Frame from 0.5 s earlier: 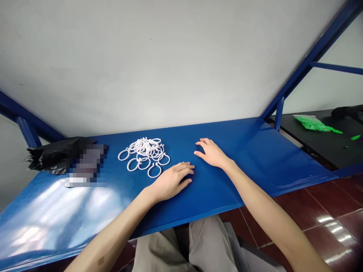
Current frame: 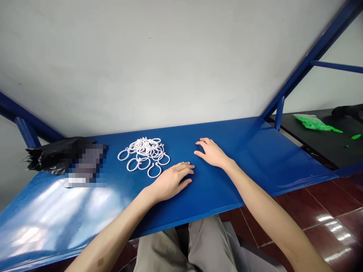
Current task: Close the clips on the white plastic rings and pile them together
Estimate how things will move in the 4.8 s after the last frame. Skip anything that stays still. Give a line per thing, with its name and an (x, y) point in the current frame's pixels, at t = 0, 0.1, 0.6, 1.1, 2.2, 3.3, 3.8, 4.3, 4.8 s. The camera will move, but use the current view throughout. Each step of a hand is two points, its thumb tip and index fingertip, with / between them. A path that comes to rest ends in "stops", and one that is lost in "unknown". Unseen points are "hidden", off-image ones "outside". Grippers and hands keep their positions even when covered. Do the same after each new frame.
white plastic ring: (164, 159) (164, 159) (170, 159) (176, 158) (182, 159) (204, 148) stops
left hand: (191, 180)/(196, 175) (191, 180)/(195, 175) (183, 167)/(184, 166) (178, 165)/(181, 163) (177, 158)/(178, 159) (159, 152)/(159, 147) (158, 151)/(156, 151) (160, 150)/(159, 152) (179, 163)/(182, 162)

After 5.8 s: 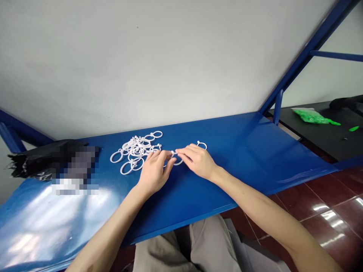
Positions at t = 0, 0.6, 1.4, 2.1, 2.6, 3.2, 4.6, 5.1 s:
white plastic ring: (176, 159) (201, 147) stops
white plastic ring: hidden (165, 159) (176, 158) (176, 158) (190, 152) (207, 144) stops
white plastic ring: hidden hidden hidden hidden hidden (171, 154) (198, 143) (194, 147)
left hand: (173, 159)/(172, 157) (163, 154)/(162, 155) (172, 157)/(172, 156) (174, 158)/(174, 155) (155, 154)/(156, 152) (176, 162)/(173, 167) (160, 155)/(159, 151) (158, 151)/(160, 151)
right hand: (180, 154)/(176, 153) (197, 138)/(196, 138) (180, 155)/(176, 153) (178, 156)/(174, 156) (203, 137)/(200, 133) (176, 157)/(175, 157) (199, 138)/(194, 138) (200, 136)/(197, 135)

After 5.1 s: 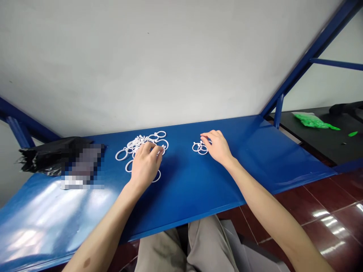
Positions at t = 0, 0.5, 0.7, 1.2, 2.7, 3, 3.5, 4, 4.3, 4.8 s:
white plastic ring: (162, 145) (180, 155) (179, 155) (179, 162) (182, 158) (181, 161) (186, 152) (203, 143) hidden hidden
white plastic ring: hidden (159, 150) (159, 150) (159, 150) (159, 150) (159, 150) (159, 150) (162, 151) (169, 150) (178, 155)
left hand: (162, 151)/(163, 150) (179, 160)/(178, 162) (173, 156)/(172, 150) (176, 159)/(177, 158) (178, 156)/(177, 154) (177, 158)/(178, 159) (177, 157)/(178, 151) (163, 154)/(163, 156) (173, 156)/(173, 157) (175, 156)/(171, 156)
right hand: (202, 137)/(199, 136) (184, 153)/(182, 148) (183, 154)/(180, 151) (182, 161)/(176, 161) (184, 154)/(184, 154) (181, 158)/(182, 160) (189, 147)/(187, 148) (203, 137)/(201, 136) (192, 145)/(189, 143) (184, 155)/(181, 157)

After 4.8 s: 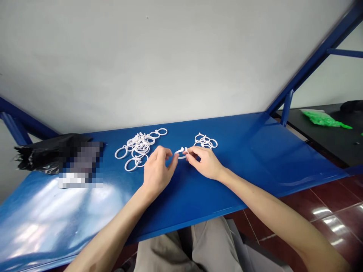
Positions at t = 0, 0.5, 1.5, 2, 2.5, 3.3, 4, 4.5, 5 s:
white plastic ring: (181, 154) (181, 157) (204, 141) hidden hidden hidden hidden hidden hidden
white plastic ring: hidden hidden (155, 171) (177, 165) (181, 161) (211, 138) hidden hidden hidden
white plastic ring: hidden hidden hidden hidden hidden hidden (173, 148) (183, 154) (182, 160)
left hand: (176, 154)/(173, 155) (176, 156)/(177, 154) (153, 164)/(161, 162) (176, 159)/(175, 153) (179, 157)/(178, 158) (152, 147)/(153, 139) (174, 156)/(175, 157) (178, 157)/(176, 154) (177, 159)/(178, 160)
right hand: (186, 154)/(184, 156) (185, 155)/(181, 153) (202, 139)/(199, 137) (180, 163)/(178, 159) (183, 157)/(183, 160) (213, 133)/(210, 134) (196, 141)/(194, 140) (186, 153)/(183, 147) (183, 159)/(180, 160)

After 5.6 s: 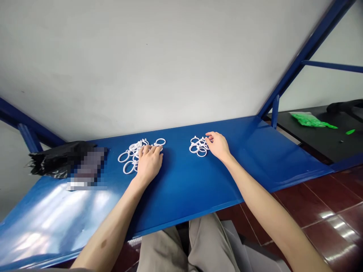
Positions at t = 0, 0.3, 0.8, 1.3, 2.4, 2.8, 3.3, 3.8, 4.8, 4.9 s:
white plastic ring: (165, 149) (169, 151) (177, 156) (181, 155) (204, 141) hidden hidden hidden hidden hidden
white plastic ring: (160, 141) (160, 147) (160, 148) (160, 148) (165, 152) (176, 153) (182, 158) (180, 159) (202, 142) (202, 142)
left hand: (161, 154)/(163, 148) (160, 153)/(162, 149) (172, 162)/(181, 162) (175, 156)/(173, 156) (166, 156)/(168, 156) (174, 160)/(178, 159) (175, 162)/(180, 161) (177, 157)/(179, 159) (156, 160)/(160, 157) (159, 159)/(160, 159)
right hand: (207, 138)/(205, 136) (207, 135)/(206, 133) (182, 158)/(181, 153) (183, 155)/(181, 149) (203, 138)/(202, 135) (191, 146)/(189, 143) (184, 157)/(180, 155) (182, 155)/(181, 155) (204, 137)/(203, 135) (203, 138)/(202, 136)

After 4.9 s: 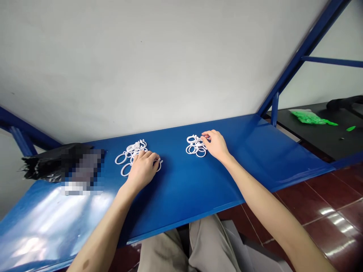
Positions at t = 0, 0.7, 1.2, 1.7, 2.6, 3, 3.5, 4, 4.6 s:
white plastic ring: (156, 165) (175, 160) (177, 164) (186, 151) hidden hidden hidden hidden hidden
white plastic ring: hidden hidden hidden hidden hidden (174, 160) (177, 161) (178, 157) (198, 142)
left hand: (158, 160)/(159, 160) (172, 159)/(170, 157) (174, 163)/(175, 165) (164, 155)/(165, 151) (143, 149)/(143, 147) (179, 166)/(176, 167) (172, 160)/(173, 158) (173, 159)/(175, 155) (143, 157)/(144, 156)
right hand: (202, 137)/(201, 136) (178, 162)/(175, 157) (179, 162)/(175, 163) (188, 148)/(183, 148) (200, 138)/(198, 136) (177, 160)/(175, 159) (179, 159)/(177, 159) (181, 154)/(178, 155) (197, 139)/(195, 134)

